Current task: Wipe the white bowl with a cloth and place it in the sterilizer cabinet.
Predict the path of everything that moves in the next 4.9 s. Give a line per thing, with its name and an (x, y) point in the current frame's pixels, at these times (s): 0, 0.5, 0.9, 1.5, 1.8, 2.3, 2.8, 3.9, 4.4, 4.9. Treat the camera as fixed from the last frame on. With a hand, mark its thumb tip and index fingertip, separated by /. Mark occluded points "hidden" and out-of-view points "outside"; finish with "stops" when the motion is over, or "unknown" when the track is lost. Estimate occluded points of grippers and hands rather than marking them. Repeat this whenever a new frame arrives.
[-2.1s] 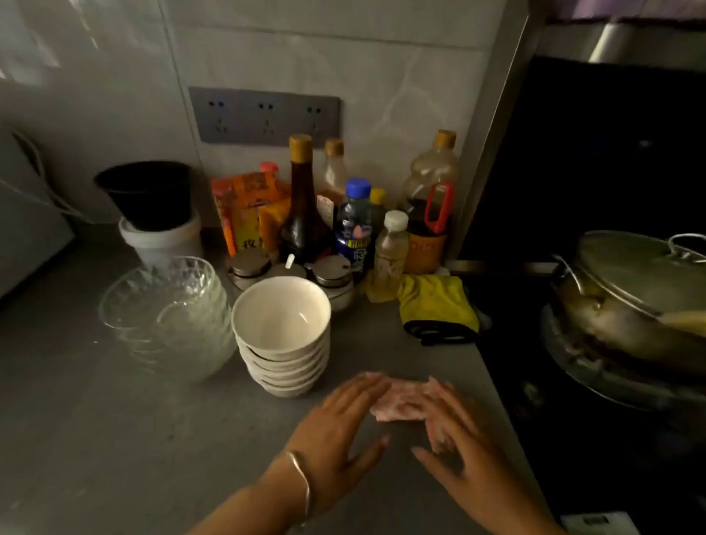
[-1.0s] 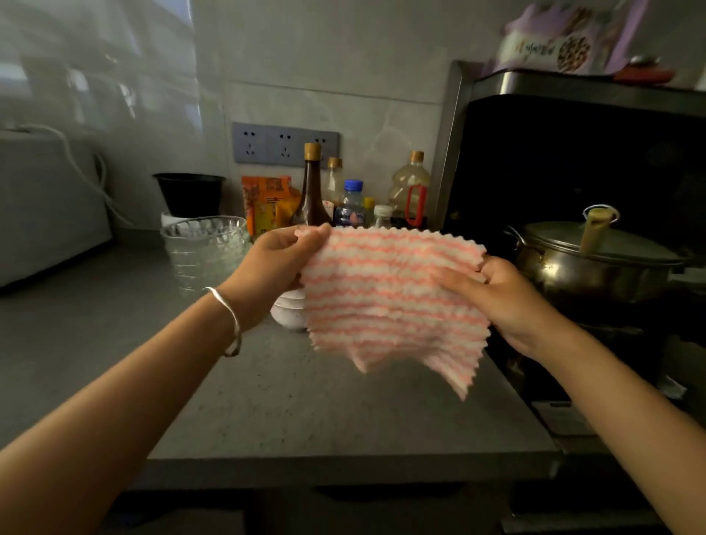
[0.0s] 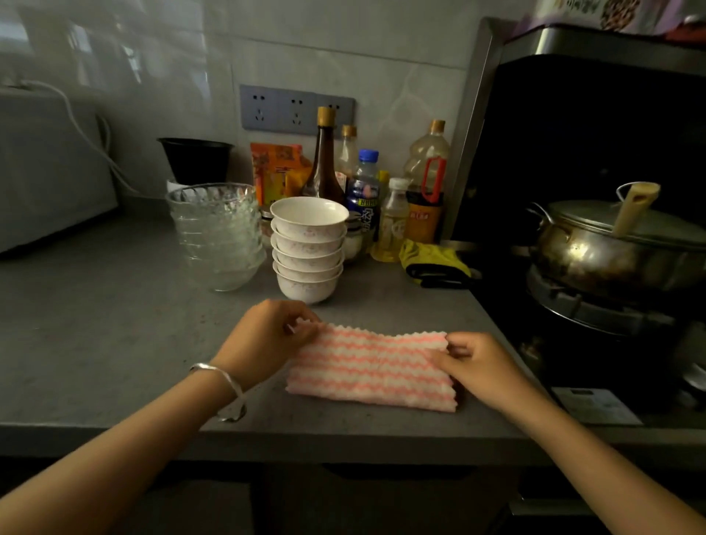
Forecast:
pink and white striped cloth: (373, 367) (379, 373) (349, 295) (325, 315) (344, 291) (392, 240) (398, 216) hidden hidden (327, 264)
white ceramic bowl: (310, 218) (310, 218) (310, 218) (310, 218) (310, 218) (314, 219) (306, 185) (310, 280) (297, 277) (303, 286)
left hand: (317, 326)/(322, 327) (381, 368)/(371, 343) (356, 252)/(359, 253) (310, 284)/(318, 274) (327, 248)/(333, 256) (327, 230)/(315, 219) (312, 192)/(301, 194) (288, 219)/(307, 259) (257, 221)/(277, 262) (266, 231)/(284, 271)
right hand: (425, 354)/(427, 359) (417, 356)/(426, 337) (406, 293)/(416, 266) (363, 288)/(363, 281) (346, 298)/(348, 273) (391, 243)/(394, 227) (400, 222)/(404, 204) unknown

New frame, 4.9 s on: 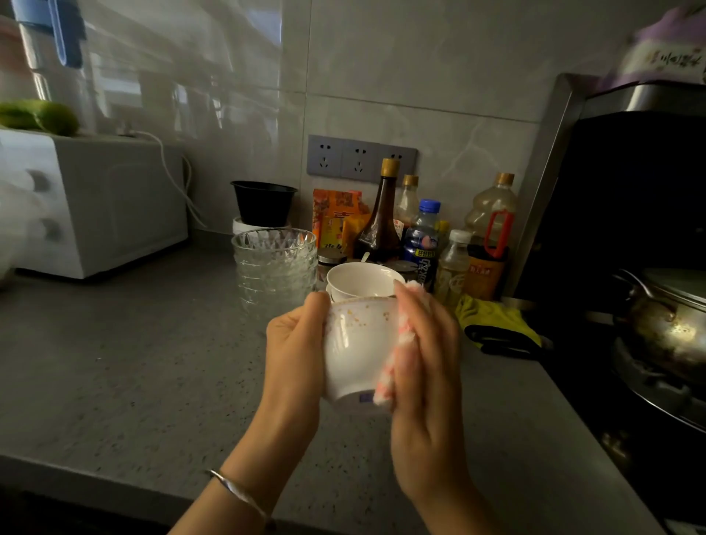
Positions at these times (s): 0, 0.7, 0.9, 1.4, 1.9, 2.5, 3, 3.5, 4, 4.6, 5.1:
pink and white striped cloth: (399, 347) (426, 328) (402, 341) (426, 326) (431, 333) (386, 323) (407, 350) (405, 320) (366, 354) (398, 340) (441, 327)
white ceramic bowl: (360, 351) (385, 358) (375, 366) (381, 362) (383, 359) (359, 358) (369, 360) (393, 379) (353, 375) (368, 363) (389, 360)
left hand: (329, 292)/(344, 337) (352, 260)/(342, 345) (360, 275)/(331, 351) (337, 284)/(350, 357) (358, 262)/(344, 347) (324, 281)/(329, 348) (329, 284)/(354, 349) (379, 291)/(375, 359) (344, 288)/(369, 345) (333, 286)/(343, 360) (326, 279)/(374, 330)
right hand: (406, 326)/(389, 277) (425, 280)/(413, 340) (414, 285)/(391, 345) (417, 311)/(384, 290) (431, 304)/(393, 315) (411, 322)/(386, 272) (416, 316)/(386, 282) (417, 281)/(395, 333) (382, 353)/(361, 295) (402, 302)/(372, 264) (438, 284)/(406, 330)

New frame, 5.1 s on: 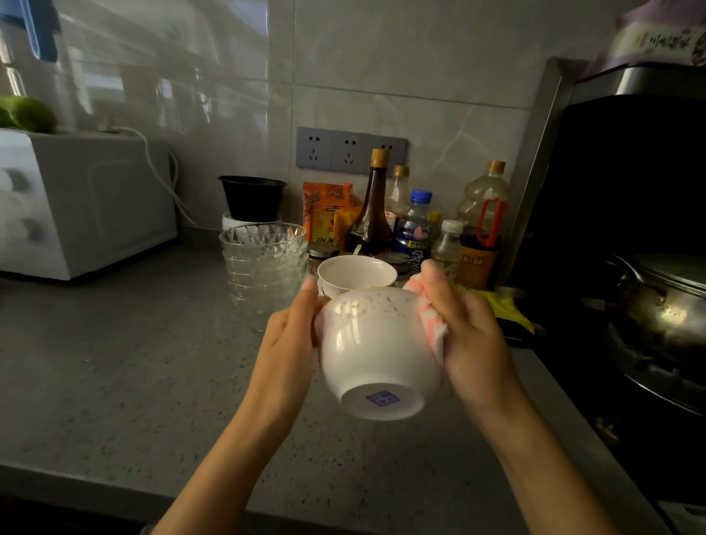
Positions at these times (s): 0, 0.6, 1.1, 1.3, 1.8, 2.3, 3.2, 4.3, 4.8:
pink and white striped cloth: (430, 318) (352, 351) (432, 329) (438, 322) (383, 328) (366, 350) (347, 357) (342, 361) (333, 363)
white ceramic bowl: (378, 353) (337, 341) (367, 346) (378, 337) (354, 323) (376, 313) (346, 356) (341, 354) (353, 345)
left hand: (312, 273)/(363, 323) (325, 273)/(348, 321) (311, 281)/(362, 322) (330, 271)/(365, 317) (326, 279)/(361, 278) (331, 291)/(347, 275) (327, 305)/(341, 293) (314, 310)/(342, 292) (321, 297)/(340, 298)
right hand: (426, 274)/(396, 321) (365, 347)/(357, 274) (430, 293)/(392, 287) (449, 284)/(407, 313) (380, 311)/(379, 290) (376, 427)/(349, 350) (367, 367)/(348, 368) (368, 384)/(345, 378) (351, 392)/(334, 385)

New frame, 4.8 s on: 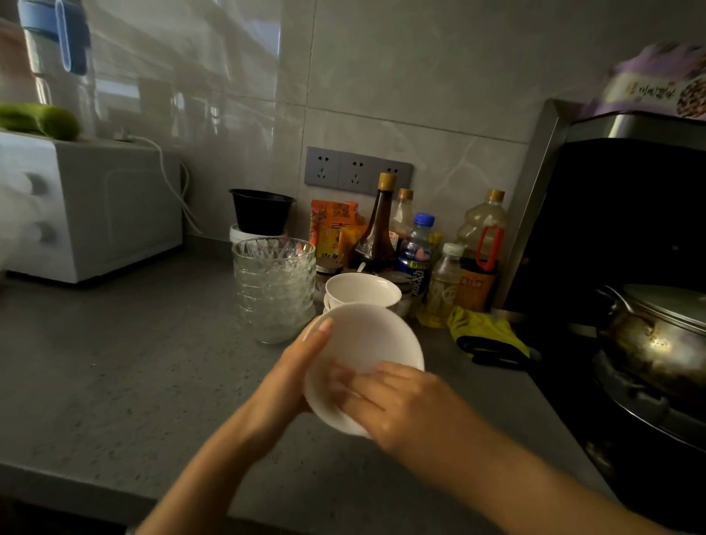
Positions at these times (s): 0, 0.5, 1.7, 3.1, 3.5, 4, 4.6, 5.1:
pink and white striped cloth: (342, 378) (330, 382) (371, 407) (436, 318) (371, 336) (383, 315) (401, 315) (450, 452)
white ceramic bowl: (364, 362) (357, 345) (374, 368) (371, 387) (346, 362) (337, 339) (363, 353) (369, 376)
left hand: (338, 315)/(353, 316) (342, 327)/(347, 317) (355, 313)/(380, 311) (349, 303)/(353, 381) (324, 302)/(364, 316) (287, 295)/(327, 300) (326, 300)/(361, 311) (338, 320)/(373, 340)
right hand: (359, 407)/(342, 399) (329, 399)/(319, 394) (384, 479)/(347, 392) (418, 354)/(402, 304) (350, 363)/(342, 293) (378, 355)/(368, 304) (403, 354)/(393, 305) (440, 396)/(429, 355)

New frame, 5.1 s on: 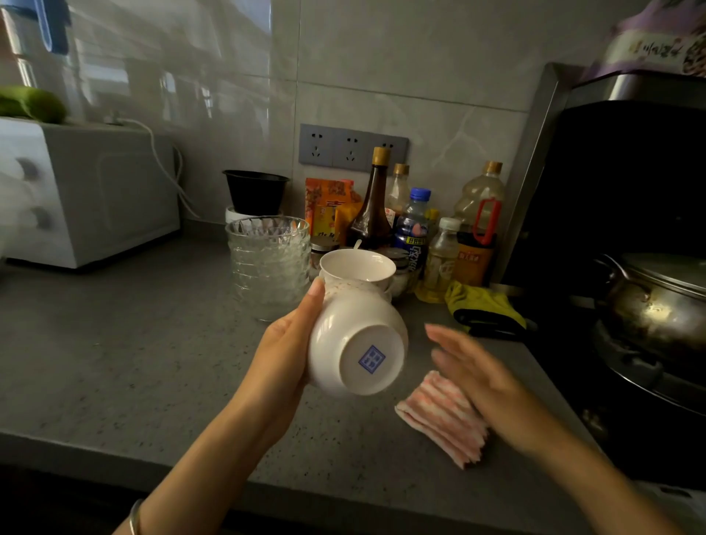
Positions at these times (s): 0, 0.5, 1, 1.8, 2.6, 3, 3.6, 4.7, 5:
white ceramic bowl: (359, 342) (385, 322) (449, 338) (624, 454) outside outside outside outside outside
left hand: (326, 287)/(363, 309) (333, 262)/(378, 293) (418, 308)/(431, 304) (659, 459)/(647, 442) outside outside outside outside outside
right hand: (428, 359)/(420, 323) (384, 379)/(402, 291) (564, 414)/(591, 291) outside outside outside outside outside outside

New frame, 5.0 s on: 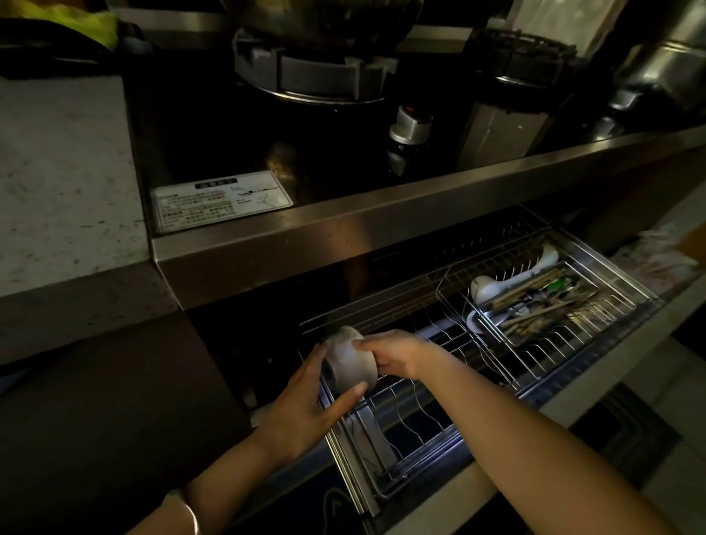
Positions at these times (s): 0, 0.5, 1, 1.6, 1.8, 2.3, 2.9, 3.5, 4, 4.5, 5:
left hand: (364, 388)/(338, 334) (344, 372)/(340, 352) (307, 323)/(330, 305) outside outside outside outside unknown
right hand: (352, 346)/(353, 345) (376, 341)/(376, 325) (414, 277)/(407, 226) outside outside outside outside unknown

